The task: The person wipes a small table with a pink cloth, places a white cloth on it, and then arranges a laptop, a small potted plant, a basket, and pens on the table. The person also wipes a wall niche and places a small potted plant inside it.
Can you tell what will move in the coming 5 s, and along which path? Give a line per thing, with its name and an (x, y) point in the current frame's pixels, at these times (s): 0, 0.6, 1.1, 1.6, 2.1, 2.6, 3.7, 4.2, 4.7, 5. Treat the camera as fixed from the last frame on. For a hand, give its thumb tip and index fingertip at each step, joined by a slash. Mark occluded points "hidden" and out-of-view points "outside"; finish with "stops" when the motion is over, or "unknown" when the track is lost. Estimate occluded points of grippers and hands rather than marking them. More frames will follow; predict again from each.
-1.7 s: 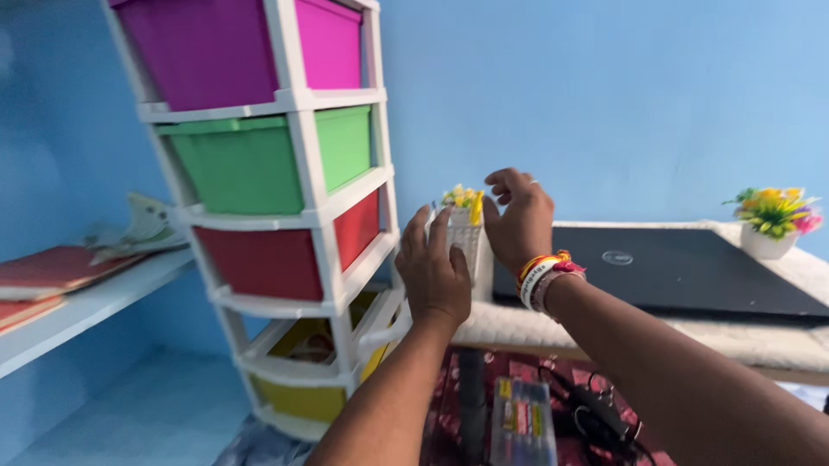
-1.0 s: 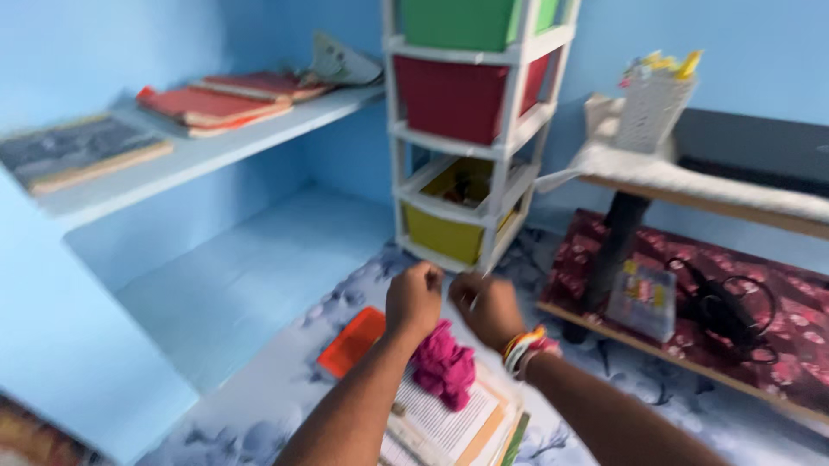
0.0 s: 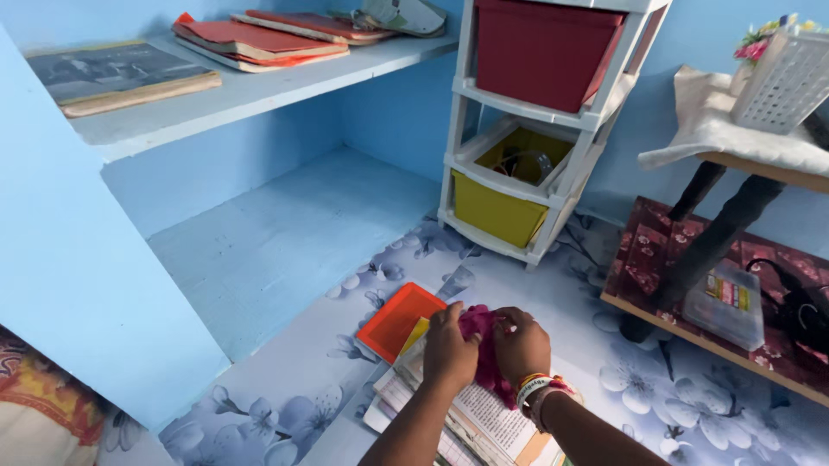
pink cloth: (484, 347) (506, 330) (555, 244) (515, 66) outside outside hidden hidden hidden outside
left hand: (477, 335)/(459, 301) (506, 305)/(496, 276) (563, 206)/(546, 162) (519, 33)/(513, 1) outside outside unknown
right hand: (498, 322)/(496, 311) (516, 290)/(510, 282) (566, 193)/(562, 175) (531, 36)/(528, 28) outside outside unknown

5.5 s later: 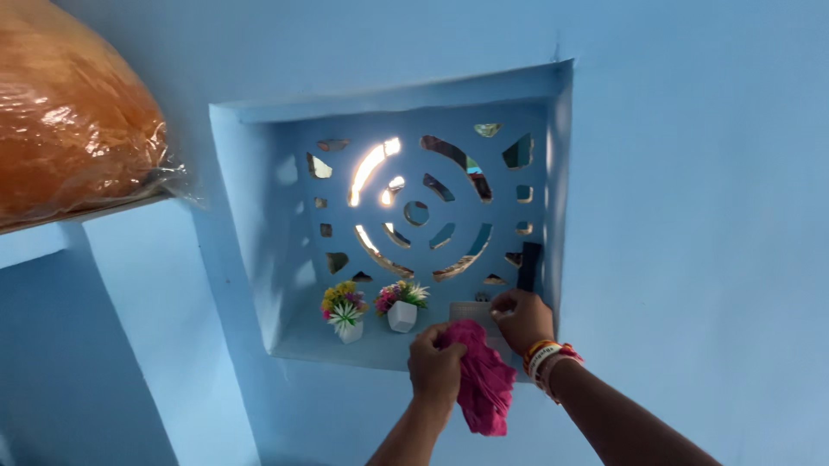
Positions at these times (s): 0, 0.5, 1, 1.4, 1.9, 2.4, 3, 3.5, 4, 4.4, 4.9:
pink cloth: (482, 377) (493, 367) (507, 324) (504, 316) (509, 323) (513, 322) (499, 316) (500, 318) (498, 319) (498, 314) (475, 297)
shallow white plastic basket: (474, 317) (476, 322) (478, 325) (470, 304) (471, 312) (471, 300) (467, 292) (466, 292) (466, 295) (485, 316) (485, 316)
small flowering plant in faceted white pot: (402, 307) (402, 307) (402, 307) (402, 307) (402, 307) (402, 307) (402, 307) (402, 307) (402, 307) (400, 286) (415, 269)
left hand: (462, 345)/(460, 328) (480, 335)/(473, 324) (461, 349)/(453, 314) (473, 336)/(464, 328) (471, 343)/(464, 331) (474, 344)/(477, 329) (479, 340)/(486, 315) (477, 341)/(481, 310) (443, 315)/(439, 300) (417, 303)/(397, 290) (429, 294)/(416, 281)
right hand: (493, 312)/(496, 303) (489, 353)/(491, 316) (517, 340)/(518, 299) (510, 325)/(524, 297) (502, 337)/(518, 303) (499, 352)/(510, 316) (495, 341)/(499, 303) (495, 343)/(501, 305) (493, 344)/(496, 304) (492, 338)/(498, 302) (467, 318)/(472, 283)

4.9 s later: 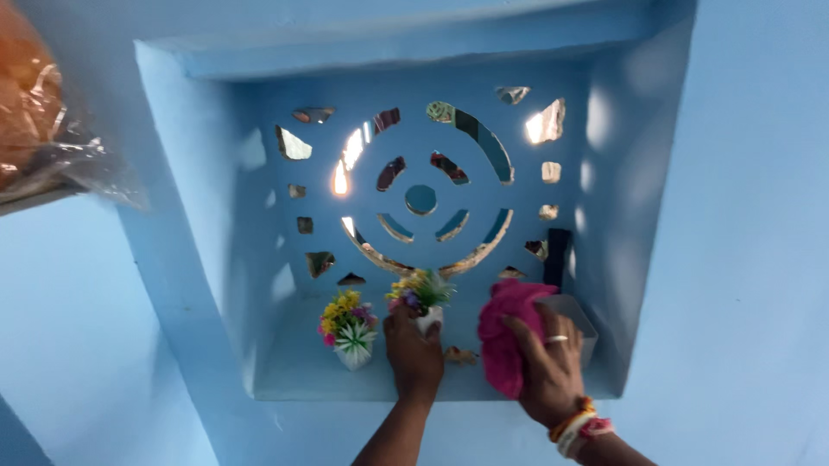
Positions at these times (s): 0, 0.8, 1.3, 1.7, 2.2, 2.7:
pink cloth: (509, 331) (464, 364) (471, 374) (478, 363) (458, 358) (391, 315)
small flowering plant in faceted white pot: (421, 299) (458, 310) (460, 323) (462, 311) (437, 313) hidden
left hand: (435, 325)/(416, 310) (453, 325)/(443, 319) (457, 341)/(447, 330) (461, 335)/(446, 316) (429, 361)/(420, 349) (319, 385)/(266, 374)
right hand: (498, 358)/(506, 316) (463, 398)/(459, 353) (468, 407)/(465, 360) (475, 404)/(473, 351) (454, 400)/(450, 347) (380, 339)/(386, 309)

